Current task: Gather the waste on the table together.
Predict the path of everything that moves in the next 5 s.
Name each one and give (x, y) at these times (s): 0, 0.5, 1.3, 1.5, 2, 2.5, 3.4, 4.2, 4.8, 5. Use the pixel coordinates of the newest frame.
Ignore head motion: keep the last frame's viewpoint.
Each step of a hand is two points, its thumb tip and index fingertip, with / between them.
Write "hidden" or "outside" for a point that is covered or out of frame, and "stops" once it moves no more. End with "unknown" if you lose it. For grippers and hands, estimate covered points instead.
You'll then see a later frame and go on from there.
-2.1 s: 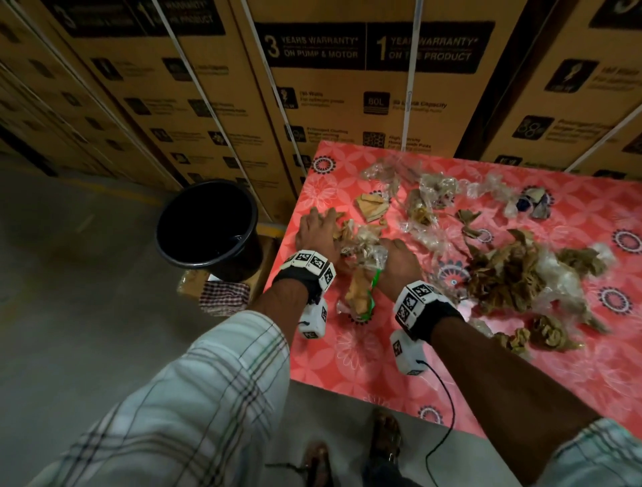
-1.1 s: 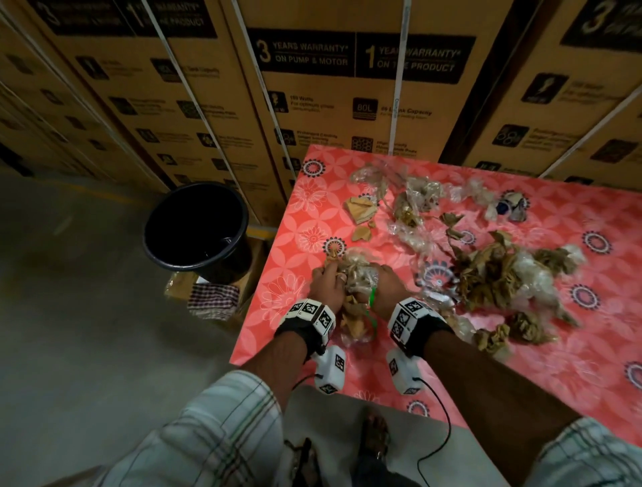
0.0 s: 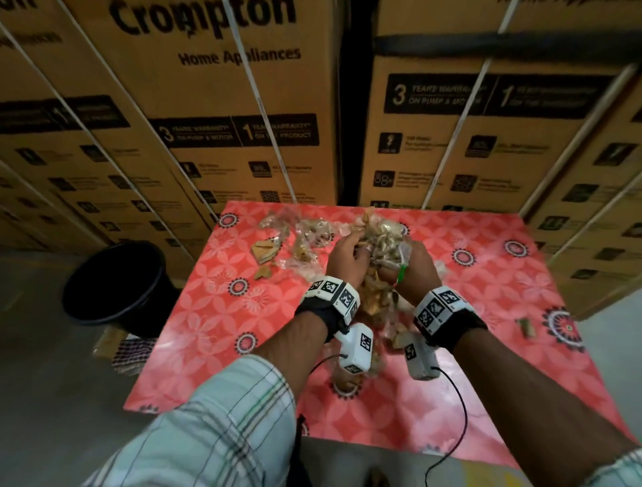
bunch of brown paper and plastic with green strip: (383, 256) (387, 288) (397, 300) (403, 303) (402, 306) (408, 308) hidden hidden hidden hidden
heap of crumpled brown paper and plastic: hidden hidden (400, 290) (402, 295) (398, 296) (403, 291) (388, 297) (399, 297) stops
small clump of crumpled brown paper: (351, 377) (351, 377) (351, 377) (351, 377) (351, 377) (351, 377) (351, 377) (356, 351) hidden hidden
left hand: (365, 245)/(364, 232) (388, 274)/(372, 249) (389, 277)/(382, 259) (408, 307)/(390, 266) (393, 304)/(389, 265) (385, 294)/(385, 267) (349, 315)/(359, 285) (326, 363)/(340, 355) (269, 303)/(277, 294) (266, 276)/(274, 274)
right hand: (374, 268)/(389, 249) (396, 298)/(401, 264) (413, 293)/(406, 273) (415, 303)/(413, 284) (411, 312)/(412, 289) (429, 317)/(425, 290) (401, 321)/(398, 307) (346, 397)/(343, 373) (289, 308)/(287, 286) (288, 276)/(288, 252)

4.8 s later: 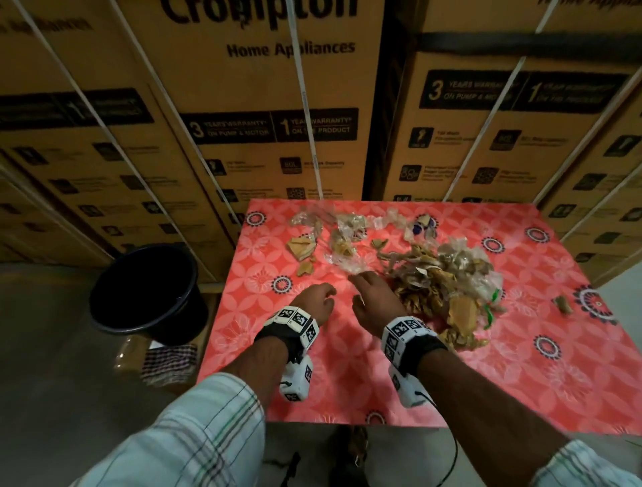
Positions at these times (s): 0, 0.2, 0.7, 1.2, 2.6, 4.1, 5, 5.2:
bunch of clear plastic and tan paper scraps: (329, 239) (329, 239) (330, 231) (330, 235) (330, 240) (337, 250) stops
left hand: (330, 298)/(333, 289) (320, 271)/(324, 269) (311, 249)/(306, 236) (322, 250)/(328, 248) (337, 253)/(333, 232) (334, 259)/(326, 245) (325, 260)/(331, 249) (330, 248)/(324, 244)
right hand: (356, 301)/(349, 279) (346, 270)/(342, 246) (338, 263)/(339, 232) (327, 259)/(331, 241) (331, 256)/(340, 253) (321, 289)/(349, 254) (322, 294)/(340, 262) (324, 290)/(339, 266)

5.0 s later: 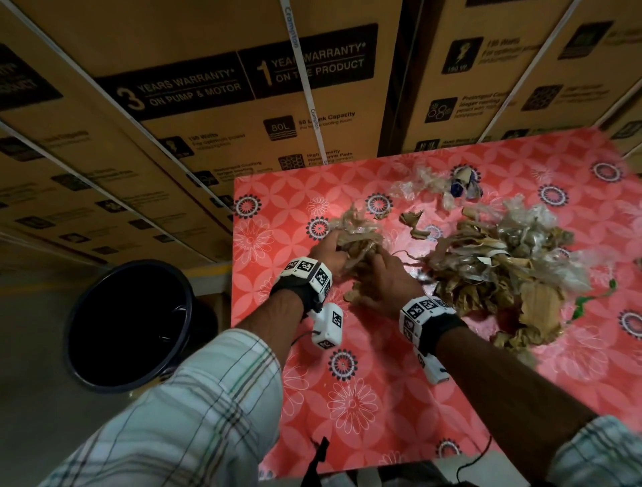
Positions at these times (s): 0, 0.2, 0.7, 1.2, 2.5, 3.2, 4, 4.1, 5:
heap of crumpled brown paper and plastic: (502, 269) (502, 269) (502, 269) (502, 269) (502, 269) (502, 269) (490, 282) (491, 282) (483, 280)
bunch of clear plastic and tan paper scraps: (357, 239) (356, 236) (364, 229) (361, 242) (428, 228) (524, 254) (473, 280) (474, 280) (462, 286)
left hand: (351, 258)/(354, 239) (354, 241)/(345, 234) (367, 229)/(357, 218) (350, 243)/(360, 233) (406, 245)/(419, 210) (524, 243)/(513, 219) (497, 286)/(445, 243) (490, 286)/(443, 242) (439, 291)/(443, 252)
right hand: (355, 303)/(368, 255) (355, 294)/(368, 260) (353, 278)/(364, 253) (373, 252)/(357, 200) (446, 254)/(447, 209) (526, 277)/(526, 223) (485, 314)/(472, 258) (488, 304)/(475, 255) (483, 313)/(462, 267)

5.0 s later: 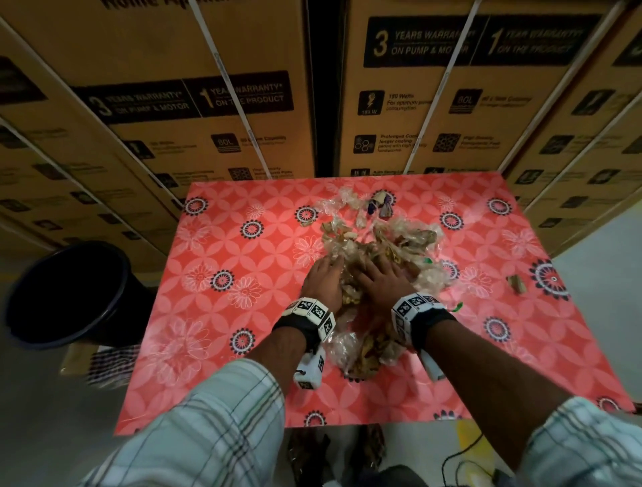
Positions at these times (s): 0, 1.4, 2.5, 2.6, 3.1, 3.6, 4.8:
heap of crumpled brown paper and plastic: (376, 281) (380, 294) stops
blue wrapper with clear plastic scraps: (368, 205) (368, 205) (355, 201) (351, 205) (352, 207) (354, 206) (379, 254)
left hand: (331, 284)/(339, 252) (380, 235)/(380, 227) (347, 219)/(343, 196) (346, 216)/(344, 198) (347, 213)/(345, 196) (349, 214)/(349, 206) (369, 259)/(373, 244)
right hand: (363, 305)/(351, 265) (421, 244)/(410, 232) (367, 219)/(355, 186) (362, 221)/(348, 188) (360, 219)/(346, 188) (362, 217)/(355, 202) (388, 263)/(379, 240)

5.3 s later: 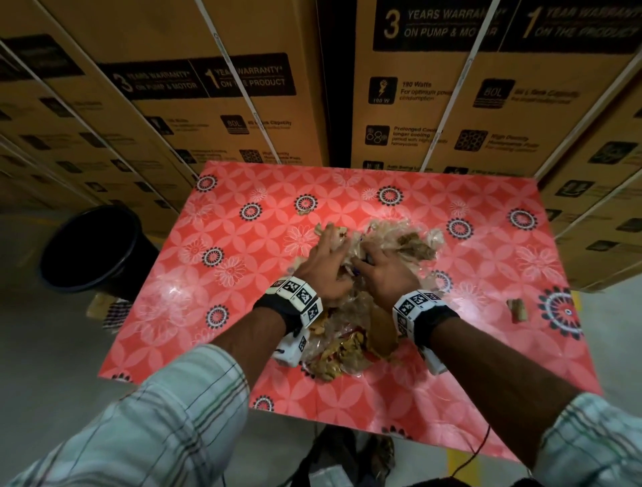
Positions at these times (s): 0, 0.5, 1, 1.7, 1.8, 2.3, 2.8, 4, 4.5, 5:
heap of crumpled brown paper and plastic: (359, 291) (360, 294) (360, 276) (353, 278) stops
blue wrapper with clear plastic scraps: (353, 263) (363, 274) (363, 249) (363, 221) stops
clear plastic wad with green bit: hidden hidden hidden hidden hidden (442, 351) (442, 351) (432, 343) (411, 331) (428, 333)
left hand: (350, 283)/(352, 233) (354, 336)/(344, 257) (337, 275)/(343, 243) (326, 287)/(344, 250) (330, 294)/(347, 265) (444, 325)/(457, 308) (462, 308)/(469, 294) (408, 343)/(410, 322) (409, 334)/(406, 329) (403, 326)/(401, 299)
right hand: (367, 289)/(356, 266) (371, 347)/(361, 291) (350, 319)/(351, 269) (359, 306)/(355, 264) (365, 308)/(360, 269) (476, 331)/(483, 298) (503, 312)/(496, 294) (444, 377)/(450, 322) (411, 344)/(413, 330) (445, 347)/(430, 317)

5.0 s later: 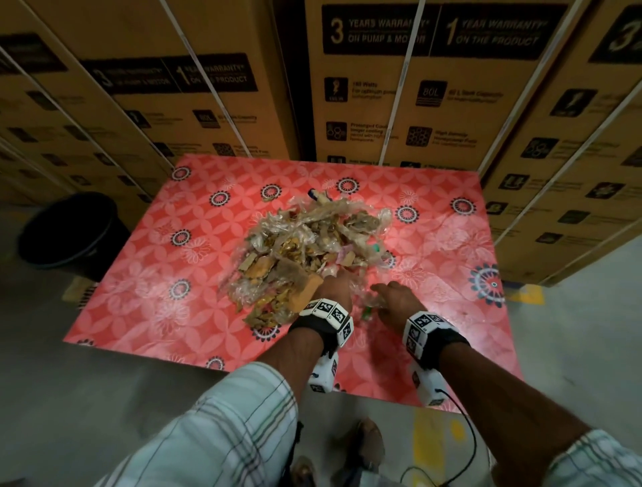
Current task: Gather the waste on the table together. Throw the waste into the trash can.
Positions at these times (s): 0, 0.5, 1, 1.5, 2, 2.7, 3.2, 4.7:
clear plastic wad with green bit: (367, 300) (366, 259) (361, 216) (349, 205) (313, 197) (164, 228) (108, 201) (60, 244)
left hand: (344, 293)/(345, 271) (342, 258)/(349, 249) (361, 214)/(358, 221) (357, 210)/(346, 194) (312, 199)/(305, 184) (172, 230)/(172, 219) (112, 217)/(117, 190) (43, 235)/(54, 228)
right hand: (382, 312)/(372, 288) (373, 268)/(378, 251) (378, 227)/(367, 198) (373, 222)/(352, 197) (320, 221)/(327, 182) (182, 234)/(171, 222) (116, 195)/(107, 197) (73, 228)/(79, 225)

